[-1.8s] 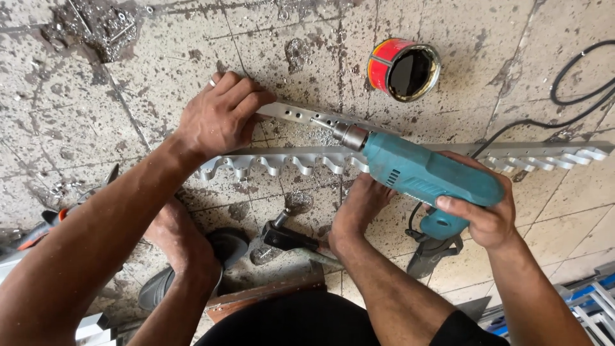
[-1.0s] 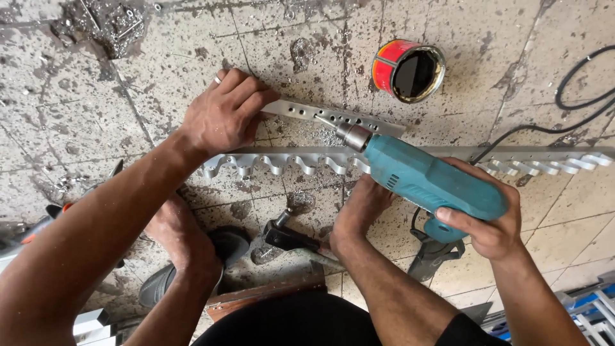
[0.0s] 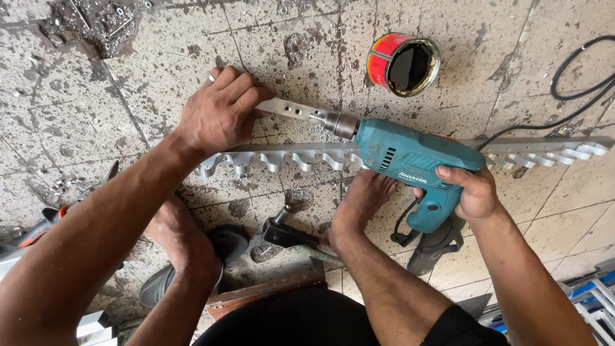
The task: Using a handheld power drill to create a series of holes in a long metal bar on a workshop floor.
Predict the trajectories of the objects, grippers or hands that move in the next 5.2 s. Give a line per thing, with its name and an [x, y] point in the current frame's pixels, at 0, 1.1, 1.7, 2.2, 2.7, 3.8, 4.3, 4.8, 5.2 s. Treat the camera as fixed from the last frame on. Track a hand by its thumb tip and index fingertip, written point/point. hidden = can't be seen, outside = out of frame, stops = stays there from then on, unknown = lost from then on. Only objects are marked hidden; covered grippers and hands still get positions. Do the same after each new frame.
teal power drill: [415, 161] [468, 236] [436, 190] [426, 179] [424, 174] [457, 201] [445, 203] [474, 233] [467, 222]
short perforated metal bar: [322, 115] [322, 114] [322, 114] [328, 112] [325, 111] [324, 110] [318, 113] [293, 76] [271, 43]
left hand: [254, 102]/[264, 99] [238, 152]/[236, 110] [253, 131]/[244, 89] [277, 106]/[277, 95] [276, 104]/[279, 92] [257, 114]/[260, 95] [254, 101]/[262, 87] unknown
right hand: [439, 167]/[424, 162] [489, 273]/[493, 217] [455, 217]/[460, 174] [443, 205]/[443, 157] [441, 201]/[441, 154] [469, 237]/[484, 182] [458, 243]/[476, 183] [489, 271]/[501, 203] [482, 261]/[494, 197]

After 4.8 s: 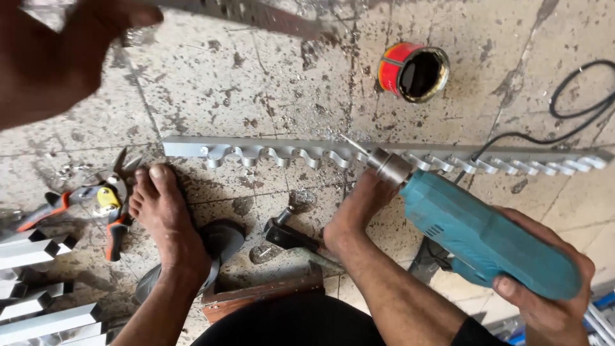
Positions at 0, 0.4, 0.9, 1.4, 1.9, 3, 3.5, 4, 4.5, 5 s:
teal power drill: [482, 235] [476, 225] [473, 222] [472, 217] [471, 219] [433, 261] [417, 254] [411, 251] [406, 238] [397, 243]
short perforated metal bar: [312, 74] [292, 41] outside outside [248, 54] [253, 38] stops
right hand: [498, 272]/[509, 207] [491, 263]/[502, 202] [489, 261]/[502, 201] [486, 255]/[499, 199] [486, 252]/[495, 198] [441, 302]/[452, 244] [428, 295]/[437, 241] [422, 282]/[428, 235] [416, 273]/[422, 223] [414, 294]/[395, 232]

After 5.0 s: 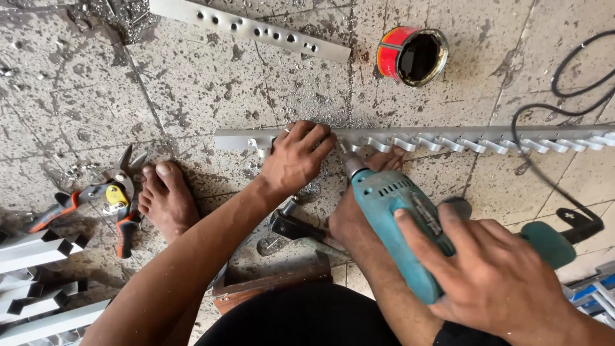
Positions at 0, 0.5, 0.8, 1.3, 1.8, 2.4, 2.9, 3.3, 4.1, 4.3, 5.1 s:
teal power drill: [404, 226] [393, 226] [393, 230] [395, 222] [424, 252] [369, 225] [368, 222] [368, 222] [336, 229] [337, 234] [384, 237]
left hand: [313, 156]/[334, 144] [310, 152]/[335, 141] [312, 151]/[335, 141] [316, 153]/[338, 144] [283, 164]/[305, 127] [287, 140]/[301, 138] [295, 146]/[303, 138] [293, 143]/[303, 137] stops
right hand: [423, 276]/[402, 215] [402, 254]/[377, 216] [399, 261]/[368, 213] [408, 272]/[396, 209] [441, 283]/[430, 225] [394, 268]/[371, 205] [393, 261]/[368, 204] [391, 260]/[369, 205] [343, 260]/[319, 224] [336, 262]/[319, 228] [400, 282]/[388, 220]

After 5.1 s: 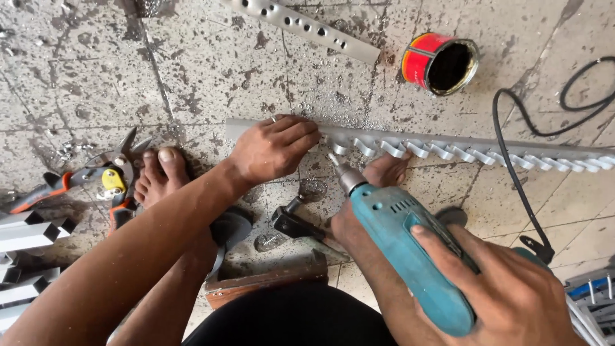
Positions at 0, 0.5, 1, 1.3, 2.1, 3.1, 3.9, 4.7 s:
teal power drill: [408, 248] [435, 264] [364, 236] [353, 236] [325, 236] [344, 232] outside hidden
long metal bar with wavy strip: [423, 146] [423, 146] [423, 146] [423, 146] [423, 146] [423, 146] [417, 131] [119, 133]
left hand: [306, 135]/[321, 134] [297, 142]/[312, 131] [276, 143]/[286, 135] [276, 141]/[285, 134] [274, 139]/[282, 134] [275, 144]/[281, 139] [231, 155]/[230, 138] [178, 244]/[160, 219]
right hand: [422, 295]/[417, 231] [448, 295]/[445, 240] [376, 303]/[370, 218] [352, 322]/[355, 219] [339, 271]/[311, 231] [372, 291]/[345, 224] [473, 274]/[470, 231] [429, 305]/[428, 238]

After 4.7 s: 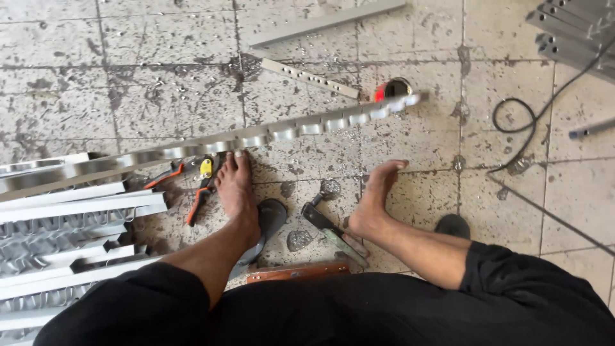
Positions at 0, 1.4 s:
long metal bar with wavy strip: [211, 142] [259, 40]
left hand: [242, 184]/[239, 159] [280, 43]/[271, 64]

